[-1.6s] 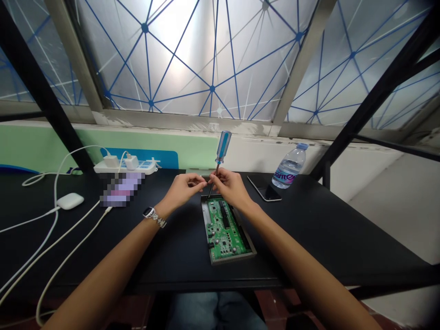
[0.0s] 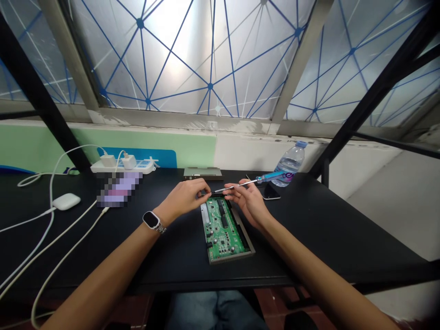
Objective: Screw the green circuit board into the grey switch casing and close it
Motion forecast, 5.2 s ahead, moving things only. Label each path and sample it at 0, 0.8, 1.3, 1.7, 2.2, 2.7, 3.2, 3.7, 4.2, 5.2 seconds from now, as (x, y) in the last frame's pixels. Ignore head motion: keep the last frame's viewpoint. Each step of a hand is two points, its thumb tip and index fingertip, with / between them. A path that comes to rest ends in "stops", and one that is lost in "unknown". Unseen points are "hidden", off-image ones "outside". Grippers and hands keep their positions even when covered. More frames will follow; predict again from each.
blue-handled screwdriver: (251, 182) (250, 184) (258, 184) (257, 184) (255, 184) (250, 185) (246, 184) (235, 193) (228, 183) (228, 183)
green circuit board: (223, 226) (223, 226) (223, 226) (223, 226) (223, 226) (223, 226) (223, 226) (223, 226) (223, 226) (209, 219)
grey switch casing tray: (227, 230) (227, 230) (227, 230) (227, 230) (227, 230) (227, 230) (227, 230) (222, 220) (223, 219) (219, 229)
left hand: (208, 195)/(209, 196) (207, 193)/(207, 193) (187, 188)/(186, 188) (181, 196)/(183, 197) (184, 195)/(188, 192) (179, 197)/(185, 199) (206, 191)/(207, 191) (204, 188)/(207, 191) (205, 187)/(208, 189) (200, 186)/(203, 189)
right hand: (233, 185)/(242, 183) (232, 184)/(238, 185) (242, 179)/(247, 183) (234, 183)/(240, 186) (233, 184)/(239, 187) (229, 186)/(234, 189) (236, 182)/(237, 189) (236, 198)/(238, 201) (231, 197)/(236, 202) (214, 206)/(220, 215)

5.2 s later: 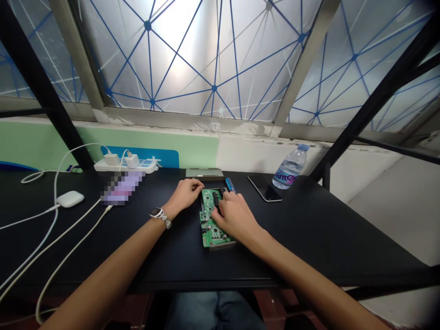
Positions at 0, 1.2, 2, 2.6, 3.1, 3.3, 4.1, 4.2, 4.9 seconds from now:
green circuit board: (214, 218) (211, 203) (214, 203) (211, 196) (209, 197) (212, 198) (216, 197) (216, 197) (214, 192)
grey switch casing tray: (221, 229) (232, 230) stops
left hand: (202, 187)/(205, 189) (211, 172)/(213, 173) (210, 173)/(209, 172) (212, 175)/(213, 163) (209, 173)/(225, 193) (212, 176)/(223, 184) (213, 178)/(220, 174) (213, 177)/(221, 174) (207, 170)/(215, 170)
right hand: (216, 207)/(222, 216) (217, 191)/(219, 202) (224, 193)/(228, 202) (220, 193)/(224, 198) (213, 205)/(213, 193) (212, 209)/(208, 186) (210, 216)/(209, 181) (212, 214)/(209, 181) (226, 193)/(220, 182)

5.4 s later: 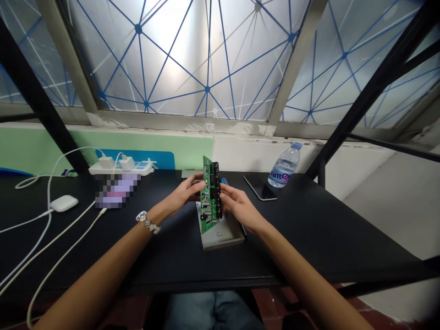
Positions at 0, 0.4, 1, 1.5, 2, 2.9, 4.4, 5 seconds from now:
left hand: (205, 182)/(210, 176) (209, 186)/(211, 176) (203, 182)/(204, 171) (198, 185)/(201, 166) (210, 188)/(214, 179) (205, 184)/(211, 172) (213, 189)/(209, 174) (199, 183)/(198, 164)
right hand: (216, 194)/(209, 183) (213, 196)/(204, 183) (219, 198)/(211, 183) (220, 194)/(215, 189) (212, 207)/(205, 182) (218, 205)/(207, 185) (213, 203)/(205, 183) (225, 193)/(219, 185)

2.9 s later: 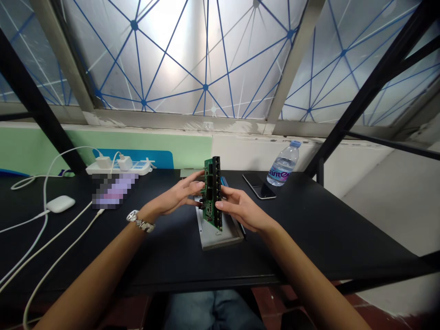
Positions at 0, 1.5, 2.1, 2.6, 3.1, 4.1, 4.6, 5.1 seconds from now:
green circuit board: (212, 193) (211, 199) (211, 191) (212, 190) (212, 192) (213, 183) (215, 181) (223, 194)
left hand: (203, 183)/(210, 171) (212, 188)/(208, 173) (198, 182)/(197, 163) (201, 181)/(202, 166) (210, 184)/(215, 178) (198, 179)/(205, 171) (199, 184)/(213, 195) (205, 206)/(208, 181)
right hand: (217, 204)/(206, 184) (211, 203)/(203, 182) (224, 192)/(218, 184) (220, 189)/(215, 183) (208, 210)/(204, 181) (224, 190)/(220, 184) (225, 192)/(224, 183) (226, 192)/(222, 174)

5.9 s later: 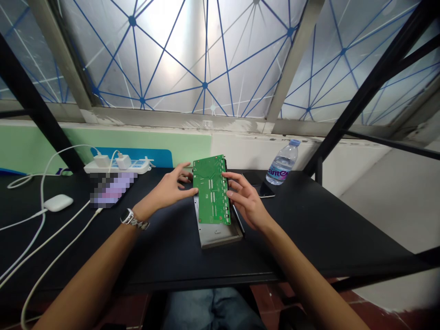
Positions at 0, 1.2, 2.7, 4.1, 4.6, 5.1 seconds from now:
green circuit board: (212, 190) (213, 182) (211, 194) (205, 188) stops
left hand: (199, 191)/(193, 164) (197, 178)/(193, 180) (203, 184)/(204, 184) (211, 194)/(206, 174) (210, 188)/(204, 174) (212, 192)/(207, 176)
right hand: (227, 192)/(223, 176) (223, 188)/(227, 188) (216, 209)/(212, 184) (206, 226)/(209, 206) (208, 226)/(209, 229) (210, 228)/(208, 229)

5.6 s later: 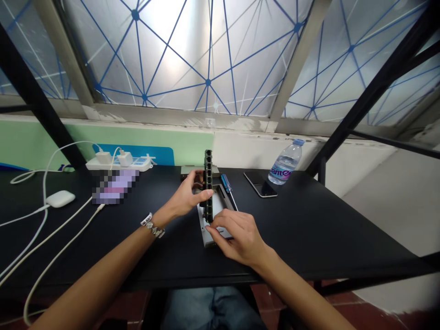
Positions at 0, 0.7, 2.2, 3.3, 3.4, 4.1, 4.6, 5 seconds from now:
green circuit board: (208, 187) (209, 187) (209, 194) (213, 190) (212, 190) (203, 199) (210, 198) (213, 191)
left hand: (214, 190)/(208, 176) (215, 191)/(211, 175) (211, 192)/(222, 191) (201, 174)/(208, 181) (201, 174)/(206, 183) (207, 183)/(206, 194) (208, 180)/(205, 194) (202, 175)/(200, 184)
right hand: (211, 227)/(212, 231) (211, 230)/(212, 231) (219, 227)/(220, 213) (226, 204)/(226, 186) (226, 206)/(225, 186) (212, 224)/(199, 190) (215, 188)/(218, 190) (226, 182)/(228, 189)

